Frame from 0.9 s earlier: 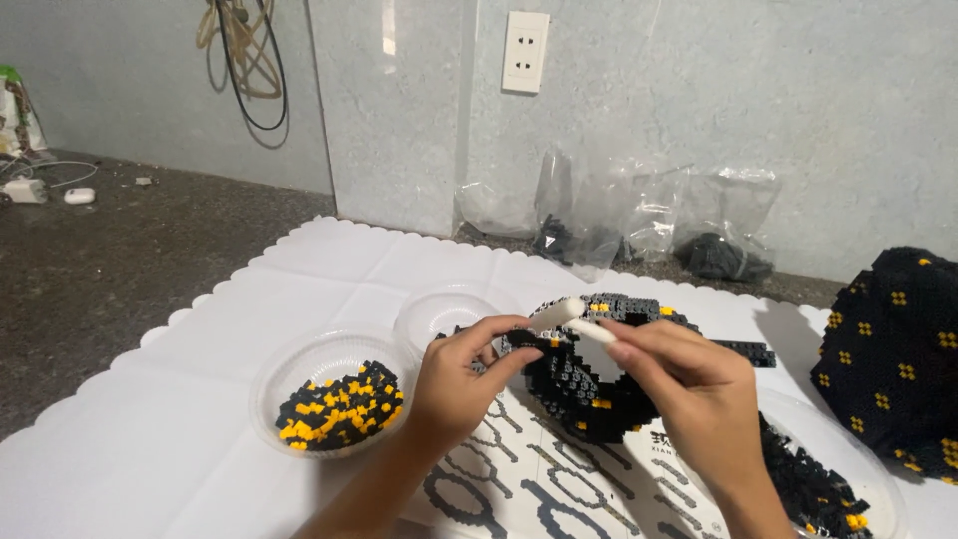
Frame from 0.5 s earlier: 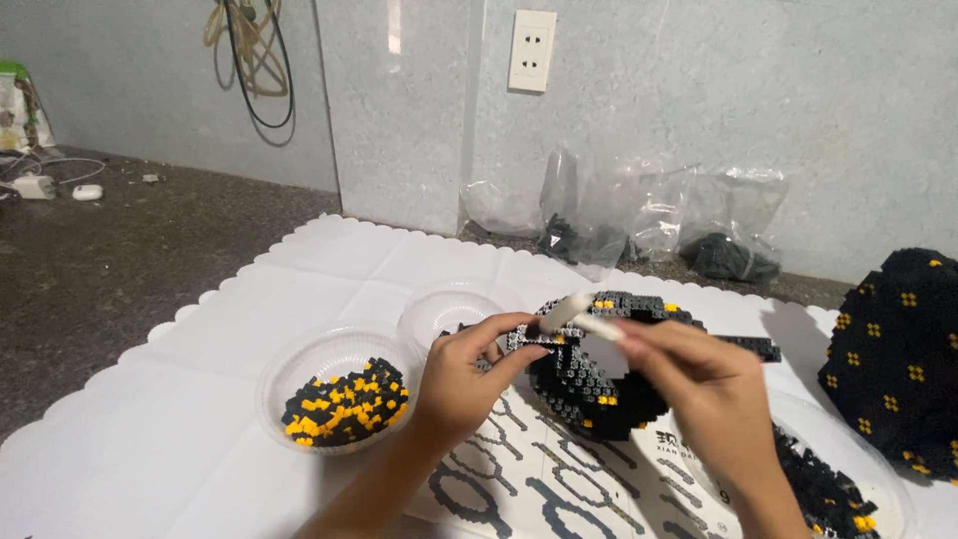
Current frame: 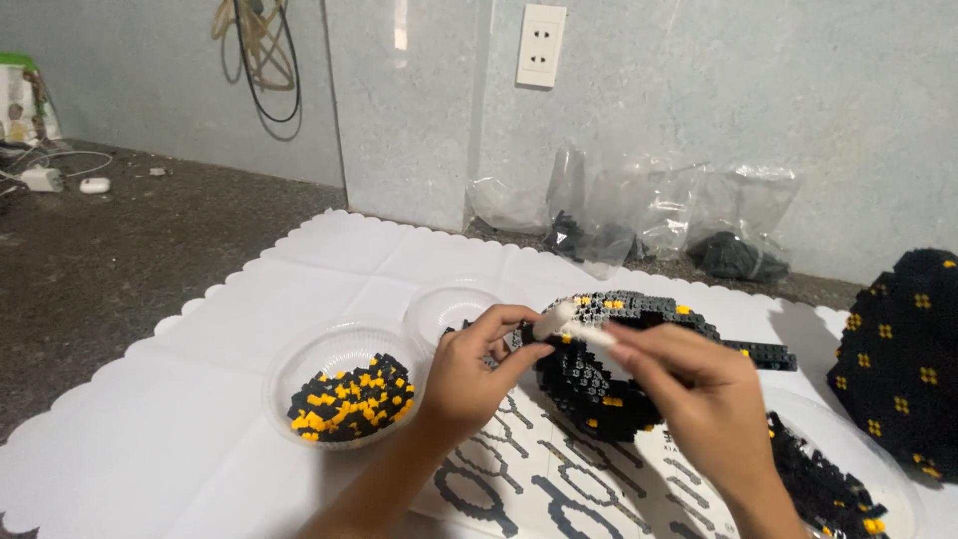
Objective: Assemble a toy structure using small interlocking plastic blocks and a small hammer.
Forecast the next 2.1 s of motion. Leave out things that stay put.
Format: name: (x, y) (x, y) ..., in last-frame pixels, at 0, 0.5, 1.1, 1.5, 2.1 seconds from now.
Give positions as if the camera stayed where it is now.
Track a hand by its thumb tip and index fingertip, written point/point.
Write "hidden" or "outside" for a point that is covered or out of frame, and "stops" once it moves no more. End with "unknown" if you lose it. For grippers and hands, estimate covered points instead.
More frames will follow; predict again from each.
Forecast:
small white hammer: (579, 329) (580, 328) (614, 310) (575, 340) (605, 310)
right hand: (620, 353)/(605, 326) (621, 352)/(605, 326) (643, 349)/(634, 318) (630, 353)/(609, 342) (643, 351)/(629, 325)

